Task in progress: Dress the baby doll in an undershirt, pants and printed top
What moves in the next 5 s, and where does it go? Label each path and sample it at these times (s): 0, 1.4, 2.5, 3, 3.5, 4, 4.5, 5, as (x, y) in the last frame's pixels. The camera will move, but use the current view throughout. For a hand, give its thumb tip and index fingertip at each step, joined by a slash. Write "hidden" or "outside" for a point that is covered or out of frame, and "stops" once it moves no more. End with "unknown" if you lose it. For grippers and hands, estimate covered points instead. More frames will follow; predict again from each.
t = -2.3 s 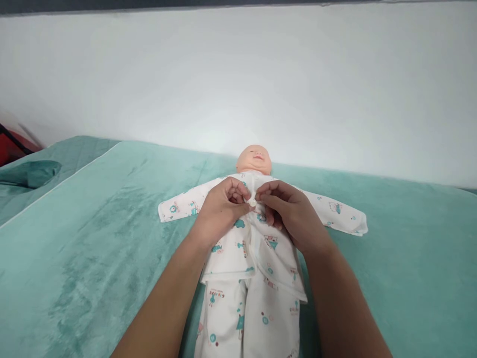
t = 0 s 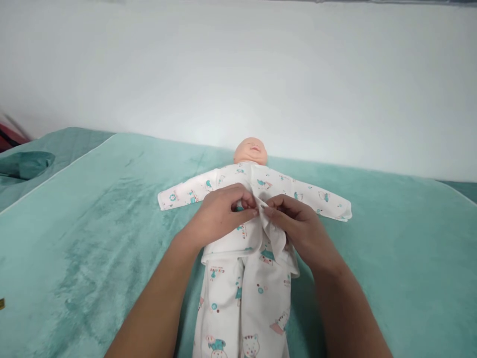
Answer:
left hand: (255, 211)/(252, 214) (258, 206)/(250, 212) (249, 216)/(250, 217) (250, 212)/(253, 207) (250, 215)/(255, 199) (249, 220)/(258, 202) (238, 192)/(246, 187) (233, 194)/(252, 192)
right hand: (266, 208)/(268, 218) (257, 216)/(257, 212) (258, 213)/(260, 212) (258, 212)/(259, 212) (258, 210)/(259, 213) (258, 210)/(258, 213) (276, 198)/(275, 198) (262, 203)/(253, 191)

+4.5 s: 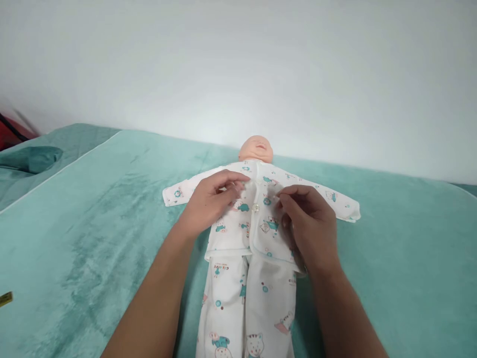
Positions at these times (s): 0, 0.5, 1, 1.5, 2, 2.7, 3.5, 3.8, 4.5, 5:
left hand: (243, 189)/(252, 185) (238, 191)/(258, 190) (239, 189)/(258, 179) (240, 190)/(258, 180) (239, 190)/(257, 181) (239, 190)/(257, 182) (238, 190)/(257, 183) (235, 190)/(249, 190) (182, 194)/(176, 186) (161, 183)/(165, 178)
right hand: (282, 196)/(282, 197) (267, 201)/(259, 189) (263, 202)/(257, 184) (263, 202)/(258, 185) (266, 200)/(259, 188) (263, 202)/(257, 187) (269, 199)/(263, 187) (276, 195)/(273, 183) (305, 195)/(313, 186) (341, 206)/(343, 204)

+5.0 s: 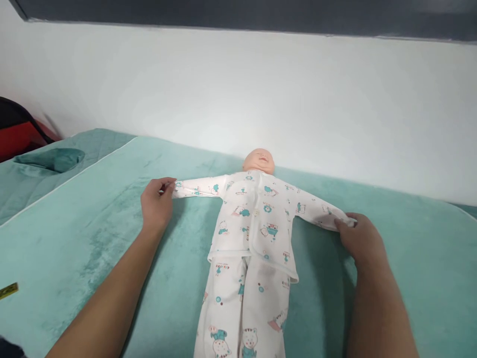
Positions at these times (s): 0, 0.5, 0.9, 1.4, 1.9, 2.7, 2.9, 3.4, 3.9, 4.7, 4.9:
white printed baby pants: (244, 310) (244, 310) (244, 310) (244, 310) (244, 316) (239, 301) (238, 302) (237, 303) (241, 304) (244, 297) (245, 305)
left hand: (173, 187)/(176, 182) (170, 189)/(171, 184) (186, 240)/(193, 227) (206, 262)/(209, 261) outside/(222, 355) outside outside outside outside outside outside
right hand: (337, 218)/(339, 217) (341, 206)/(350, 201) (276, 275)/(281, 241) (302, 290)/(299, 283) outside outside outside outside outside outside outside

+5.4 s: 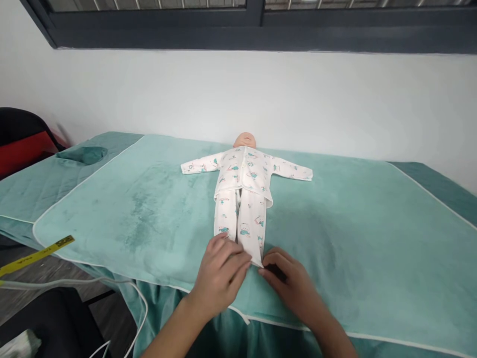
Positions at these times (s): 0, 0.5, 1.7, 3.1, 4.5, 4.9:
left hand: (241, 262)/(250, 259) (225, 192)/(223, 180) (217, 193)/(222, 189) (216, 194)/(221, 191) (217, 165)/(219, 163) (217, 163)/(217, 162)
right hand: (263, 269)/(266, 274) (256, 187)/(268, 177) (239, 171)/(238, 164) (242, 161)/(242, 156) (251, 150)/(246, 150) (248, 150)/(241, 148)

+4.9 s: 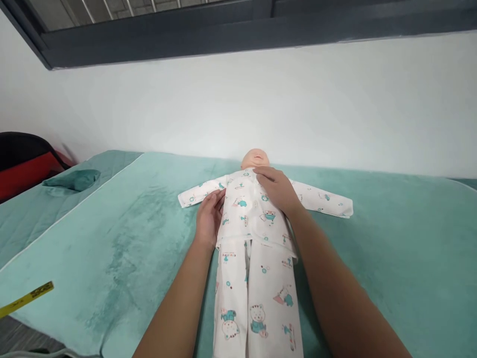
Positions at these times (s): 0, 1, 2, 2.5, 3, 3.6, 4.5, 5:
white printed baby pants: (255, 296) (255, 296) (255, 296) (255, 296) (255, 296) (255, 296) (256, 282) (255, 284)
left hand: (219, 195)/(219, 192) (223, 202)/(217, 191) (224, 200)/(228, 199) (240, 204)/(236, 191) (241, 201)/(237, 188) (221, 228)/(225, 220) (244, 349)/(250, 348) (237, 345)/(245, 338)
right hand: (260, 177)/(250, 173) (261, 178)/(256, 174) (295, 198)/(293, 197) (285, 198)/(279, 198) (288, 199)/(279, 195) (290, 262)/(280, 241) (277, 342)/(283, 338) (287, 352)/outside

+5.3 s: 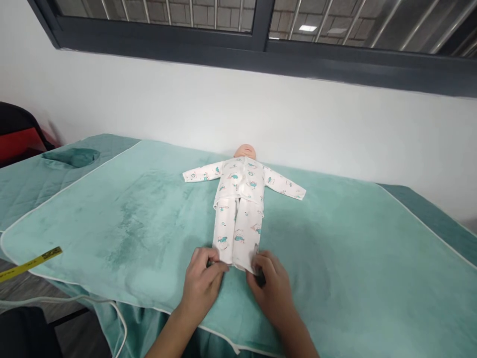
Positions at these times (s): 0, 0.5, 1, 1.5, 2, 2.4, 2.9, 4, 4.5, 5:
left hand: (221, 265)/(228, 269) (221, 261)/(225, 253) (217, 261)/(222, 257) (216, 267)/(223, 258) (216, 274)/(218, 263) (217, 268)/(216, 257) (217, 267)/(218, 255) (230, 254)/(239, 244) (228, 264)/(235, 258) (221, 264)/(222, 258)
right hand: (252, 269)/(253, 270) (234, 258)/(225, 258) (233, 269)/(228, 275) (230, 272)/(226, 278) (242, 263)/(233, 249) (248, 264)/(240, 251) (256, 264)/(246, 253) (261, 273)/(252, 258) (262, 276)/(253, 259) (251, 269)/(248, 260)

